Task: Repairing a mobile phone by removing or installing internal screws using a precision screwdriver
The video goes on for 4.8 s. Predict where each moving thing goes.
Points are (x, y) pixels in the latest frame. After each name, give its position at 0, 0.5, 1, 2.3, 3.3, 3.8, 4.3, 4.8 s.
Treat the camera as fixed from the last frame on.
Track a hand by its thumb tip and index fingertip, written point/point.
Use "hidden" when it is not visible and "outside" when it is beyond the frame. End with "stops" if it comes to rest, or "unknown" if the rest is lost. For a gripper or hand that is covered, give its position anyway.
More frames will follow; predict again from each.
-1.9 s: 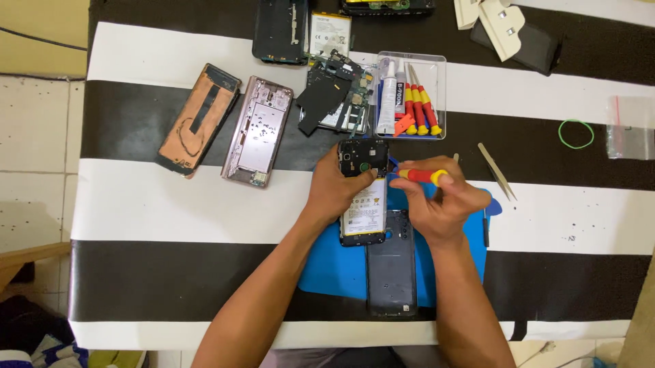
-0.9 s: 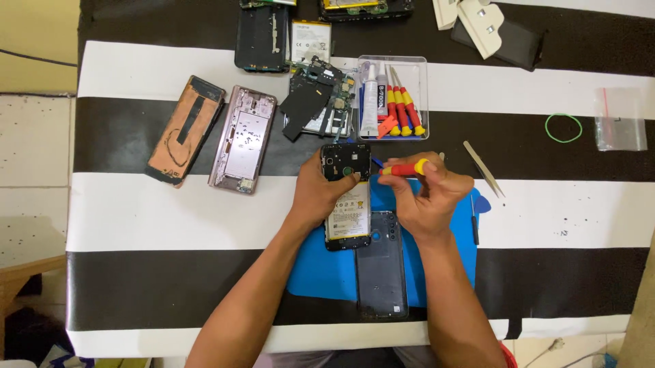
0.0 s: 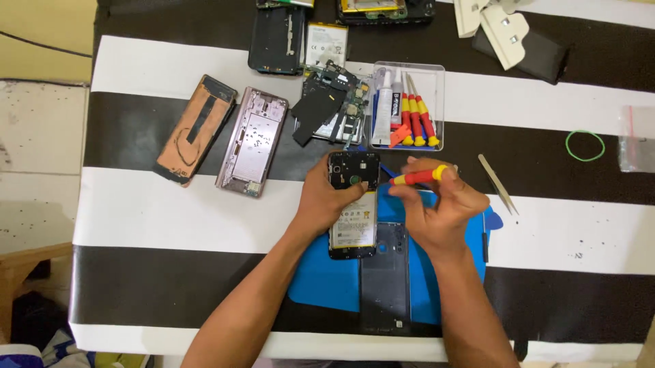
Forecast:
opened black phone with exposed white battery: (353, 204) (353, 209) (351, 210) (354, 208) (397, 188) (428, 176) (431, 172) (380, 190)
red and yellow precision screwdriver: (412, 179) (403, 186) (398, 190) (394, 189) (442, 200) (473, 191) (474, 187) (419, 203)
left hand: (366, 184)/(353, 166) (365, 188)/(353, 174) (365, 188)/(354, 177) (371, 186)/(356, 175) (65, 315)/(58, 338) unknown
right hand: (398, 184)/(432, 166) (386, 193)/(420, 174) (384, 196)/(416, 180) (383, 187)/(410, 189) (415, 205)/(412, 193) (445, 191)/(447, 179) (449, 188)/(448, 174) (395, 206)/(396, 190)

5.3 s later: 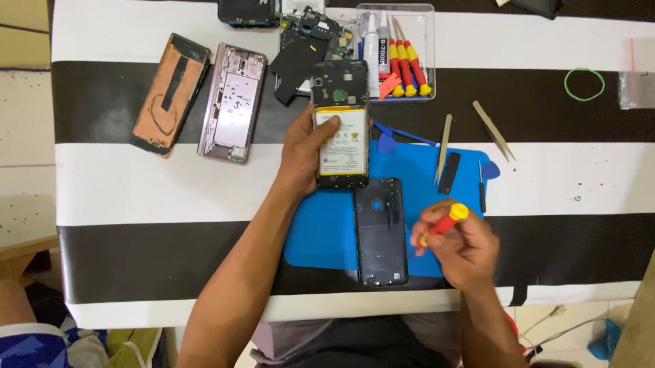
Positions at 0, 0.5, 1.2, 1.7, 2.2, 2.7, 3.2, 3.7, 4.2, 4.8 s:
opened black phone with exposed white battery: (341, 125) (343, 122) (335, 120) (338, 123) (338, 123) (338, 123) (353, 144) (358, 148) (363, 166) (363, 172)
red and yellow precision screwdriver: (438, 229) (409, 223) (417, 180) (420, 179) (420, 180) (424, 178) (468, 146) (424, 104) (427, 101) (428, 109)
left hand: (338, 115)/(336, 104) (339, 116)/(341, 105) (323, 109)/(330, 92) (327, 116)/(335, 101) (327, 119)/(337, 101) (328, 121)/(335, 97) (351, 140)/(345, 104) (353, 138)/(353, 110) (360, 150)/(363, 123) (364, 149)/(371, 116)
right hand: (424, 236)/(426, 215) (401, 232)/(431, 195) (409, 186)/(458, 158) (411, 184)/(459, 162) (412, 184)/(460, 163) (414, 183)/(464, 162) (456, 148)/(526, 127) (418, 106)/(472, 79) (423, 102)/(477, 76) (424, 109)/(478, 83)

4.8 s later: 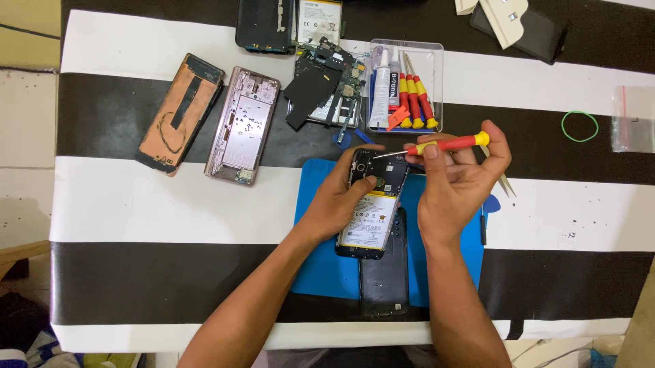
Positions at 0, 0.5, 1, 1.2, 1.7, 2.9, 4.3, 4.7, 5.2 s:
red and yellow precision screwdriver: (438, 146) (435, 146) (432, 145) (431, 144) (433, 145) (428, 147) (421, 154) stops
left hand: (374, 182)/(383, 150) (371, 180)/(380, 151) (372, 182)/(380, 154) (374, 184)/(382, 156) (372, 184)/(382, 155) (366, 161)/(370, 172) (353, 162)/(372, 165) (352, 163)/(373, 164) (356, 167)/(367, 164)
right hand: (434, 146)/(487, 125) (434, 145)/(486, 125) (431, 144)/(480, 124) (427, 143)/(477, 122) (431, 145)/(479, 125) (423, 145)/(475, 124) (412, 153)/(472, 135) stops

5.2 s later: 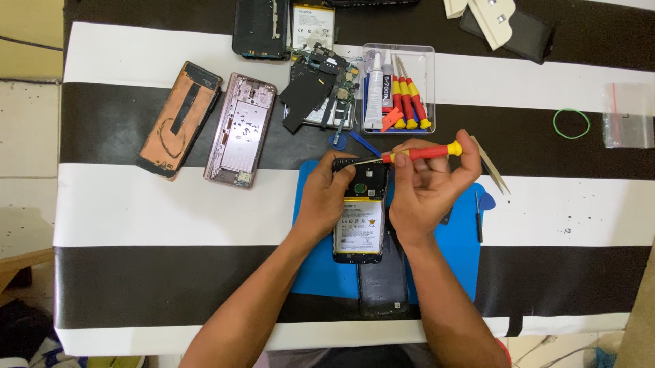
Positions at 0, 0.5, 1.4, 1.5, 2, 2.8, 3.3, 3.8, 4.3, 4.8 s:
opened black phone with exposed white battery: (359, 211) (358, 210) (359, 210) (359, 210) (360, 211) (354, 215) (351, 215) (347, 219) (348, 220) (351, 224)
red and yellow precision screwdriver: (412, 154) (411, 156) (410, 155) (410, 155) (407, 167) (392, 179) (391, 177) (394, 175) stops
left hand: (351, 169)/(362, 165) (350, 169)/(362, 165) (349, 168)/(360, 165) (349, 168)/(361, 165) (350, 170)/(359, 160) (354, 178)/(361, 155) (355, 178)/(362, 155) (352, 180)/(361, 158) (357, 183)/(366, 162) (357, 185)/(368, 165)
right hand: (402, 154)/(462, 135) (400, 156)/(462, 135) (401, 155)/(462, 133) (400, 155)/(462, 135) (390, 167)/(457, 156) (377, 183)/(424, 176) (379, 187)/(424, 172) (391, 181)/(431, 162) (386, 184)/(425, 167) (389, 183)/(433, 164)

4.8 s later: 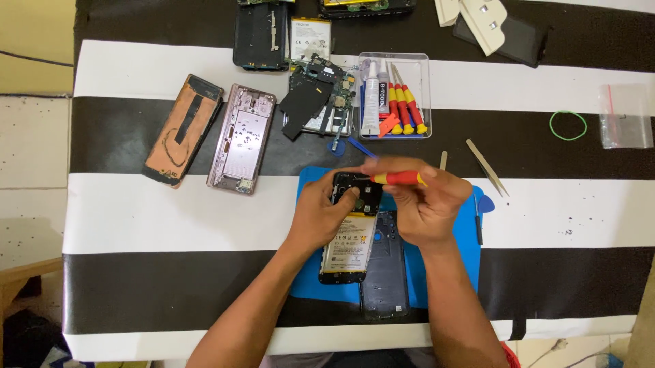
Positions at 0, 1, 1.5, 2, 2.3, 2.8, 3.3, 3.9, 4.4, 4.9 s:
right hand: (385, 185)/(426, 166) (375, 186)/(424, 167) (377, 189)/(406, 170) (370, 184)/(410, 161) (372, 188)/(405, 166) (376, 186)/(408, 167) (374, 190)/(416, 164) (381, 185)/(421, 161) (371, 189)/(412, 163) (366, 190)/(411, 161)

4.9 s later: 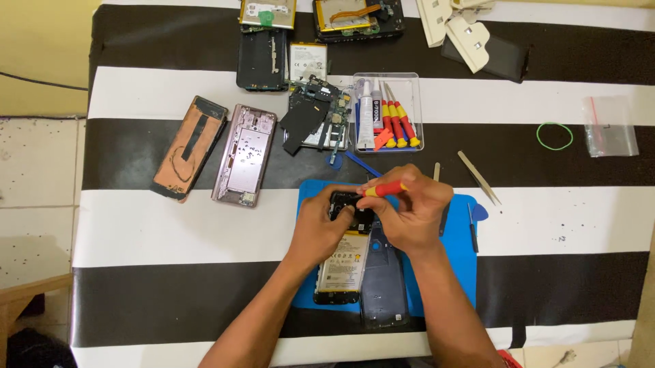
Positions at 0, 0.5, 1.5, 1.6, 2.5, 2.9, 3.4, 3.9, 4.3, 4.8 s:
opened black phone with exposed white battery: (344, 247) (347, 250) (346, 251) (345, 250) (347, 249) (349, 251) (348, 248) (348, 248) (337, 235) (338, 229)
red and yellow precision screwdriver: (383, 189) (384, 192) (385, 194) (384, 196) (391, 206) (392, 207) (394, 204) (422, 185) (391, 187) (379, 220)
left hand: (350, 208)/(361, 189) (355, 212)/(368, 193) (352, 212)/(366, 195) (352, 213)/(365, 195) (352, 210)/(366, 197) (352, 211)/(366, 199) (350, 209)/(365, 197) (347, 210)/(362, 193) (323, 196)/(336, 170) (332, 196)/(332, 168)
right hand: (362, 199)/(401, 171) (371, 203)/(400, 175) (374, 205)/(399, 176) (374, 204)/(397, 181) (382, 219)/(403, 201) (384, 221)/(416, 204) (386, 221)/(423, 195) (407, 190)/(464, 160) (387, 198)/(399, 151) (362, 215)/(356, 196)

